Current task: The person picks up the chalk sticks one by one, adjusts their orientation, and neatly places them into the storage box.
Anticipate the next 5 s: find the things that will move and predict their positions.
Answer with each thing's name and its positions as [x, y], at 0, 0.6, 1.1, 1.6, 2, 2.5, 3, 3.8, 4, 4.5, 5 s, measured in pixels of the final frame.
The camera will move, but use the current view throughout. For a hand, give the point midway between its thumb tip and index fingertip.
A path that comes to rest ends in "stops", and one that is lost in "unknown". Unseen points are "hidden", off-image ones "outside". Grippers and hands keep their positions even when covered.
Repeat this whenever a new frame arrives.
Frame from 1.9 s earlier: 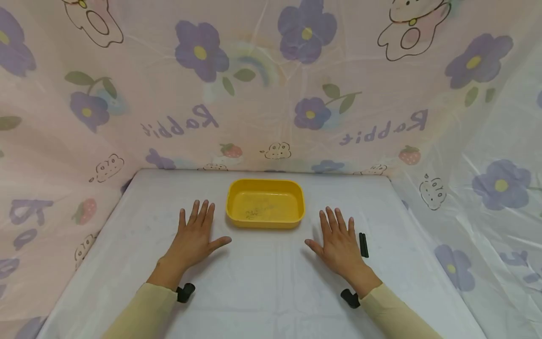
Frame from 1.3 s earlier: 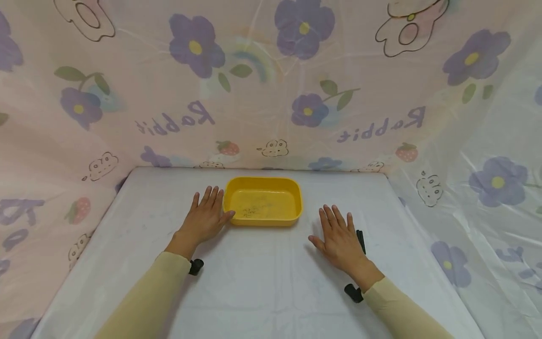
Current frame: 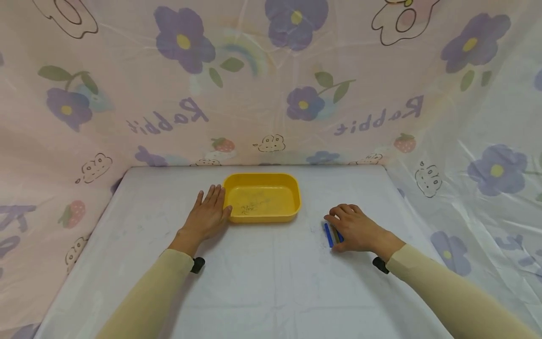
blue chalk stick: [329, 235] [328, 235] [328, 235] [327, 226] [318, 212] [291, 195] [270, 196] [257, 203] [254, 206] stops
right hand: [332, 235] [332, 236] [332, 237] [331, 227] [322, 214] [296, 198] [273, 197] [259, 203] [255, 205] [253, 208] [253, 208]

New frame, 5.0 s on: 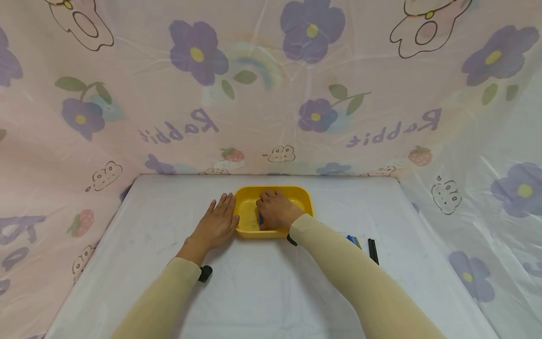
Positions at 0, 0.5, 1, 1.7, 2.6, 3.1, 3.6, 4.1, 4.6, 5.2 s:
right hand: [261, 219] [262, 220] [262, 220] [262, 220] [263, 214] [295, 210] [344, 232] [352, 251] stops

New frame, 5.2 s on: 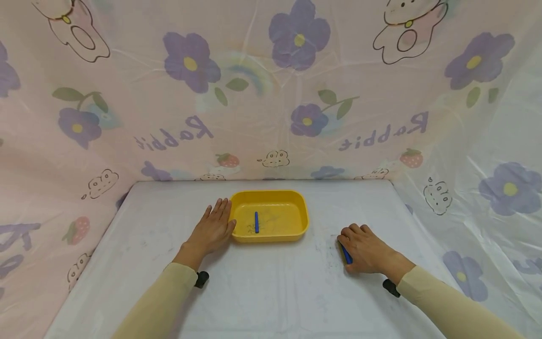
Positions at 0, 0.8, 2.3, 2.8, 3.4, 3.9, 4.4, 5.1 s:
olive-brown chalk stick: [340, 251] [337, 229] [264, 220] [261, 222] [260, 222] hidden hidden hidden
right hand: [346, 254] [341, 232] [266, 220] [264, 224] stops

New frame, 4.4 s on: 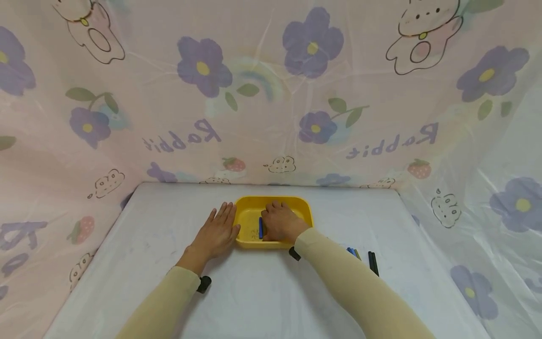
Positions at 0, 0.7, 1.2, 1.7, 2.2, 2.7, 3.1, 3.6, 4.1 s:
right hand: [265, 230] [265, 230] [265, 230] [267, 229] [267, 231] [266, 230] [267, 230] [283, 227] [340, 239]

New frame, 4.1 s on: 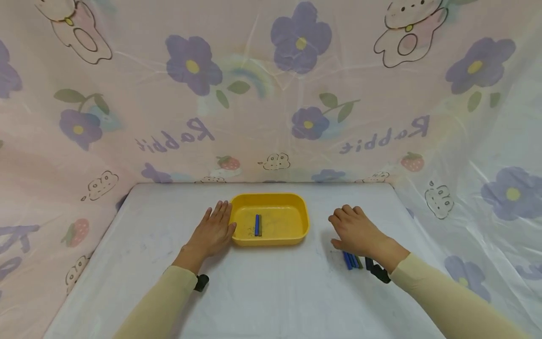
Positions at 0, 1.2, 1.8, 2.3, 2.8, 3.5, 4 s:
blue chalk stick: [347, 261] [346, 256] [345, 257] [337, 247] [315, 222] [280, 214] [271, 220]
right hand: [335, 234] [351, 258] [349, 258] [340, 249] [320, 227] [285, 216] [274, 221]

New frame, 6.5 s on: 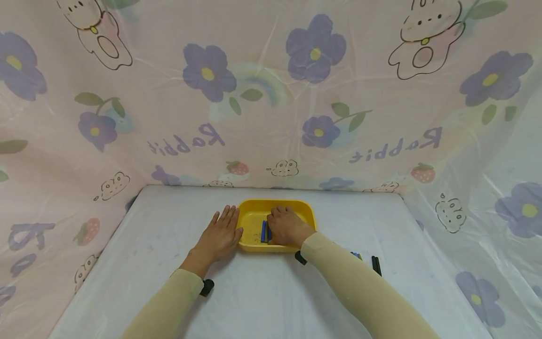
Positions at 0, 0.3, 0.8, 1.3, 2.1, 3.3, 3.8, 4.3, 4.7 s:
right hand: [271, 234] [272, 234] [272, 233] [281, 223] [318, 228] [360, 264] stops

